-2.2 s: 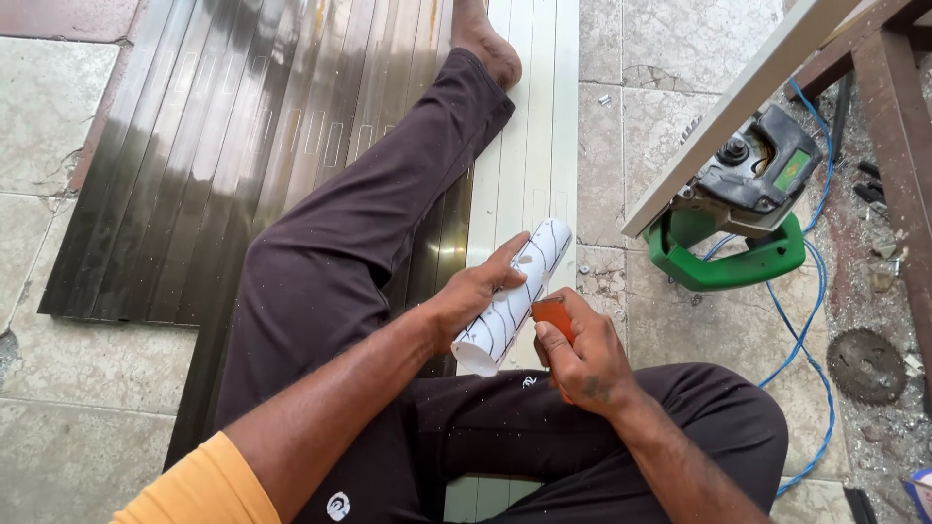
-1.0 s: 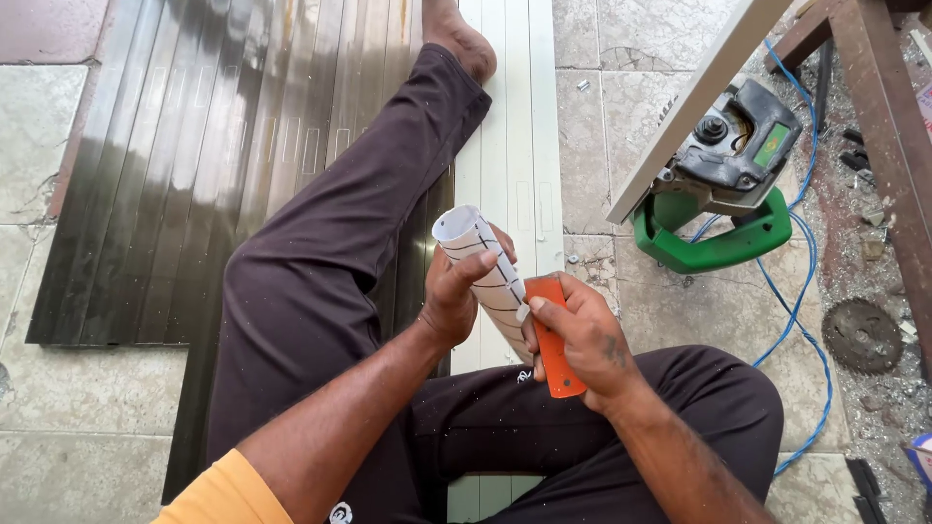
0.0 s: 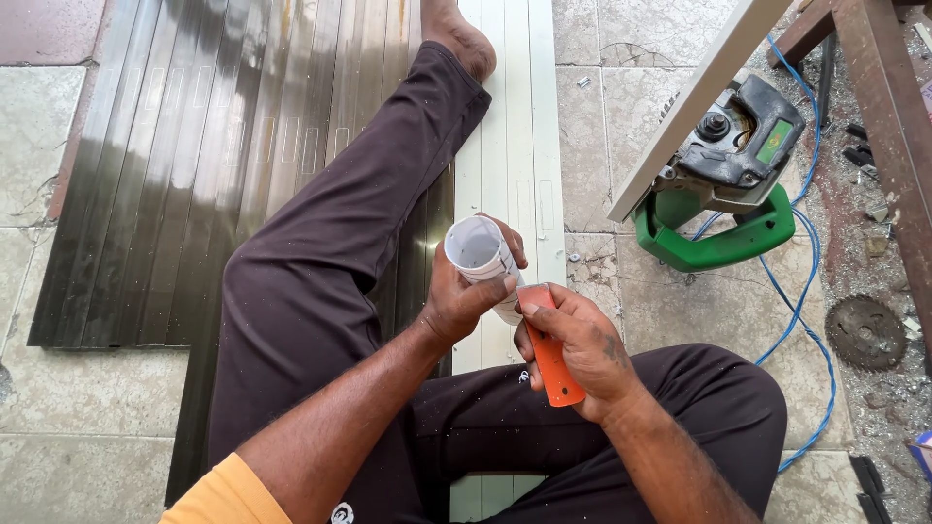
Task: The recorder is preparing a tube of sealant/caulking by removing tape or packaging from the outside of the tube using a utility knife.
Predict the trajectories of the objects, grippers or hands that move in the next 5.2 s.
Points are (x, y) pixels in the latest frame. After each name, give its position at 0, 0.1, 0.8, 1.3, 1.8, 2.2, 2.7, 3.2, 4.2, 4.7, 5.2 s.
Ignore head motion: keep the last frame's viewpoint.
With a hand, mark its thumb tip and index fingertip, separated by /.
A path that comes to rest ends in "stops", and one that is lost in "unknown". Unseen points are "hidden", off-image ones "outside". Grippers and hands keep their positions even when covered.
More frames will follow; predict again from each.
white sealant tube with black lines: (489, 265) (490, 267) (488, 302) (476, 331) (480, 326) (520, 295) (495, 295) (490, 277) (496, 270) (500, 289) (489, 325)
flat orange cutting blade: (550, 345) (549, 345) (526, 328) (511, 315) (521, 305) (576, 325) (575, 328) (568, 334) (525, 312) (519, 320) (542, 307)
left hand: (508, 283)/(511, 252) (510, 285)/(513, 258) (509, 252)/(514, 270) (504, 244)/(514, 266) (492, 255)/(514, 286) (501, 275)/(537, 234) (536, 305)/(530, 249) (503, 310)/(534, 258) (495, 295)/(516, 276) (514, 255)/(516, 280) (518, 288)/(512, 328)
right hand: (533, 300)/(518, 310) (531, 299)/(517, 311) (512, 316)/(515, 318) (508, 326)/(514, 314) (518, 314)/(519, 306) (558, 286)/(553, 287) (559, 286)/(545, 293) (551, 285)/(537, 299) (523, 327)/(534, 314) (513, 331)/(525, 324) (517, 345)/(528, 349)

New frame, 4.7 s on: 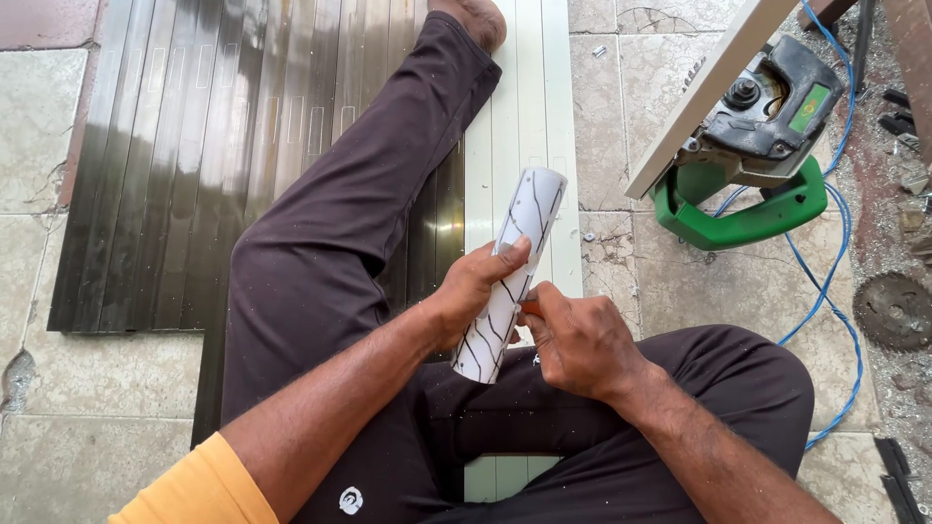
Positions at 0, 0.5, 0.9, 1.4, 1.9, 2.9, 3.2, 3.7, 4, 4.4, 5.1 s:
white sealant tube with black lines: (510, 277) (499, 313) (528, 258) (524, 245) (520, 260) (479, 332) (510, 305) (519, 308) (488, 283) (502, 286) (508, 293)
flat orange cutting blade: (530, 309) (553, 295) (571, 285) (569, 327) (561, 300) (580, 287) (586, 282) (594, 291) (612, 284) (590, 302) (554, 313)
left hand: (524, 242)/(526, 267) (529, 275)/(522, 315) (503, 233)/(532, 222) (547, 273)/(548, 243) (537, 269)/(524, 238) (532, 258)/(524, 305) (526, 232)/(537, 257) (526, 237)/(552, 271) (486, 211)/(521, 245) (489, 214)/(525, 237) (514, 238)/(521, 235)
right hand: (523, 320)/(536, 312) (528, 333)/(539, 338) (556, 286)/(553, 285) (550, 282)/(546, 291) (547, 291)/(545, 289) (546, 308)/(544, 313) (545, 289)/(568, 272) (567, 291)/(576, 282) (591, 282)/(603, 271) (596, 270)/(576, 262) (536, 288)/(536, 290)

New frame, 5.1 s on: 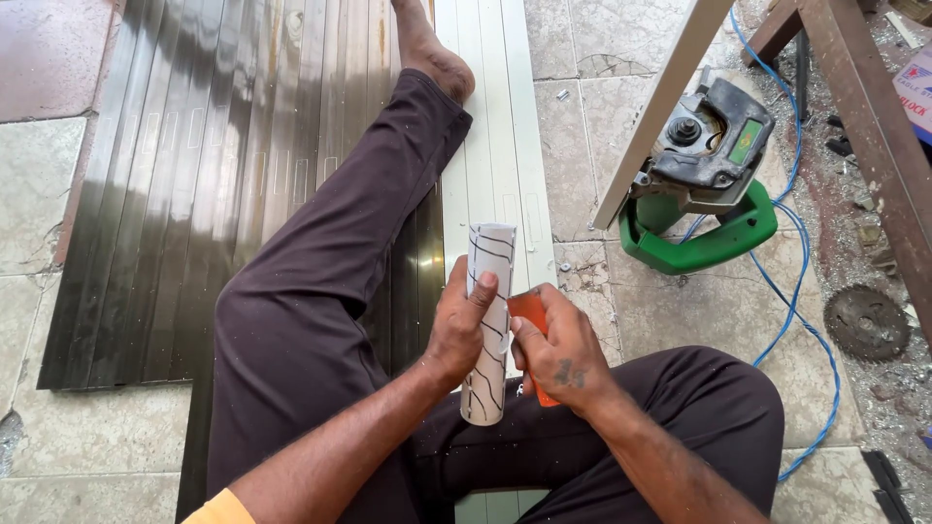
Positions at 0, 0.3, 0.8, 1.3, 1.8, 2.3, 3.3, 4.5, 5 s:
white sealant tube with black lines: (489, 323) (486, 328) (485, 333) (489, 328) (483, 337) (473, 353) (461, 366) (489, 330) (497, 337)
flat orange cutting blade: (534, 341) (522, 316) (528, 330) (533, 345) (514, 312) (514, 324) (513, 352) hidden (566, 314)
left hand: (490, 270)/(499, 266) (485, 265)/(501, 274) (485, 257)/(522, 295) (483, 265)/(503, 272) (484, 270)/(503, 292) (502, 286)/(511, 319) (506, 302)/(512, 338) (484, 264)/(505, 269) (493, 263)/(517, 282)
right hand: (515, 317)/(516, 319) (516, 317)/(524, 309) (517, 307)/(517, 298) (511, 316)/(508, 317) (513, 321)/(517, 313) (522, 334)/(520, 326) (521, 345)/(514, 332) (527, 309)/(542, 296) (534, 320)/(550, 309)

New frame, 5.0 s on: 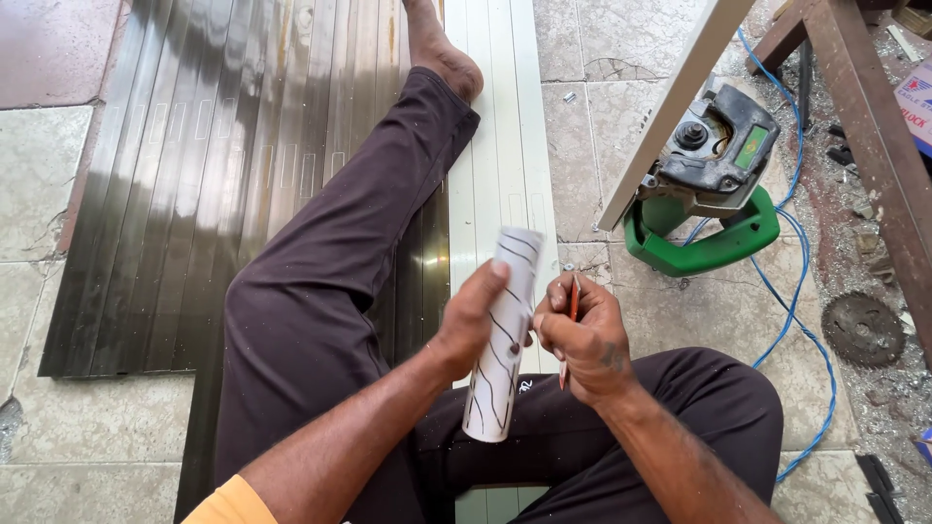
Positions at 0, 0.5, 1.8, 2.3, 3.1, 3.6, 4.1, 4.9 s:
white sealant tube with black lines: (502, 335) (502, 332) (491, 295) (507, 284) (491, 314) (490, 331) (478, 327) (469, 337)
flat orange cutting blade: (572, 313) (548, 328) (548, 350) (553, 356) (530, 308) (552, 310) (539, 305) (519, 337)
left hand: (501, 261)/(522, 281) (509, 269)/(525, 278) (491, 279)/(503, 257) (522, 308)/(518, 268) (484, 261)/(506, 272) (476, 245)/(512, 281) (491, 253)/(512, 287) (511, 271)/(513, 308)
right hand: (541, 318)/(557, 308) (518, 317)/(528, 322) (529, 308)/(518, 293) (521, 307)/(505, 300) (519, 305)/(520, 268) (536, 293)/(544, 264) (542, 307)/(532, 291) (521, 334)/(520, 323)

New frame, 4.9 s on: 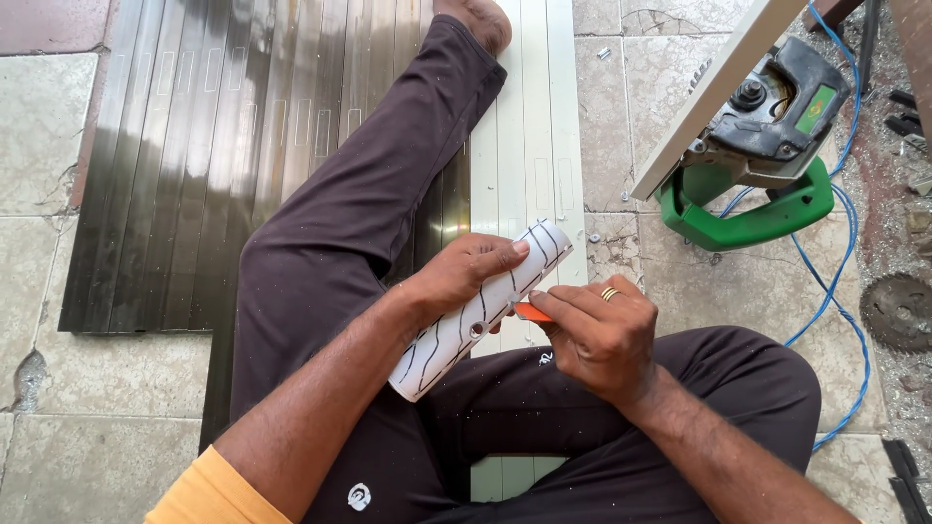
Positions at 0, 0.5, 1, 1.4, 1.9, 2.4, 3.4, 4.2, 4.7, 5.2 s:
white sealant tube with black lines: (481, 310) (486, 305) (490, 299) (489, 286) (485, 298) (483, 313) (513, 284) (505, 245) (522, 219) (517, 212)
flat orange cutting blade: (533, 311) (534, 303) (545, 304) (570, 302) (525, 309) (520, 325) (589, 275) (605, 277) (627, 276) (603, 300)
left hand: (526, 243)/(527, 281) (520, 231)/(524, 272) (522, 230)/(516, 268) (487, 205)/(516, 239) (515, 239)/(528, 253) (527, 260)/(530, 266) (501, 206)/(531, 238) (469, 193)/(487, 180) (533, 252)/(525, 217) (536, 249)/(535, 223)
right hand: (535, 309)/(535, 298) (531, 306)/(535, 299) (530, 300)/(531, 293) (569, 293)/(557, 273) (545, 310)/(527, 298) (528, 332)/(524, 315) (547, 279)/(550, 273) (557, 292)/(570, 284) (559, 290)/(601, 262) (560, 291)/(566, 272)

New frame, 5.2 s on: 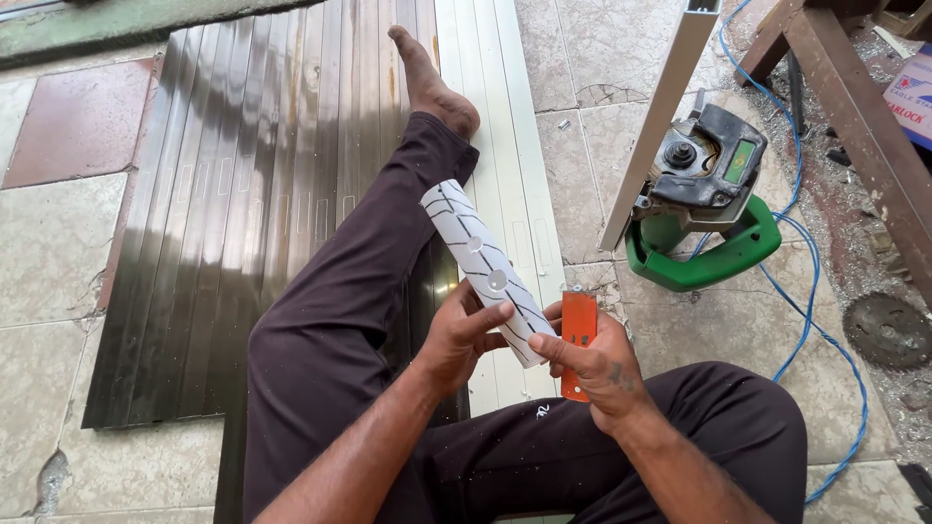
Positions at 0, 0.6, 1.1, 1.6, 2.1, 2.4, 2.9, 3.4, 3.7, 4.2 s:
white sealant tube with black lines: (489, 272) (481, 261) (478, 255) (482, 257) (485, 259) (490, 267) (477, 255) (492, 265) (494, 274) (501, 304)
flat orange cutting blade: (578, 344) (548, 341) (528, 350) (528, 347) (552, 353) (551, 351) (534, 367) (529, 375) (515, 355) (499, 366)
left hand: (508, 304)/(510, 279) (459, 274)/(495, 279) (452, 269)/(498, 276) (467, 275)/(496, 275) (480, 291)/(499, 263) (493, 287)/(502, 272) (479, 276)/(489, 265) (491, 288)/(496, 272) (486, 288)/(494, 285) (493, 307)/(497, 322)
right hand: (534, 339)/(544, 321) (536, 332)/(526, 324) (524, 355)/(515, 348) (516, 348)/(511, 344) (539, 335)/(531, 319) (539, 336)/(529, 317) (517, 352)/(510, 338) (510, 355)/(510, 356) (507, 363)/(513, 359) (508, 378)/(508, 365)

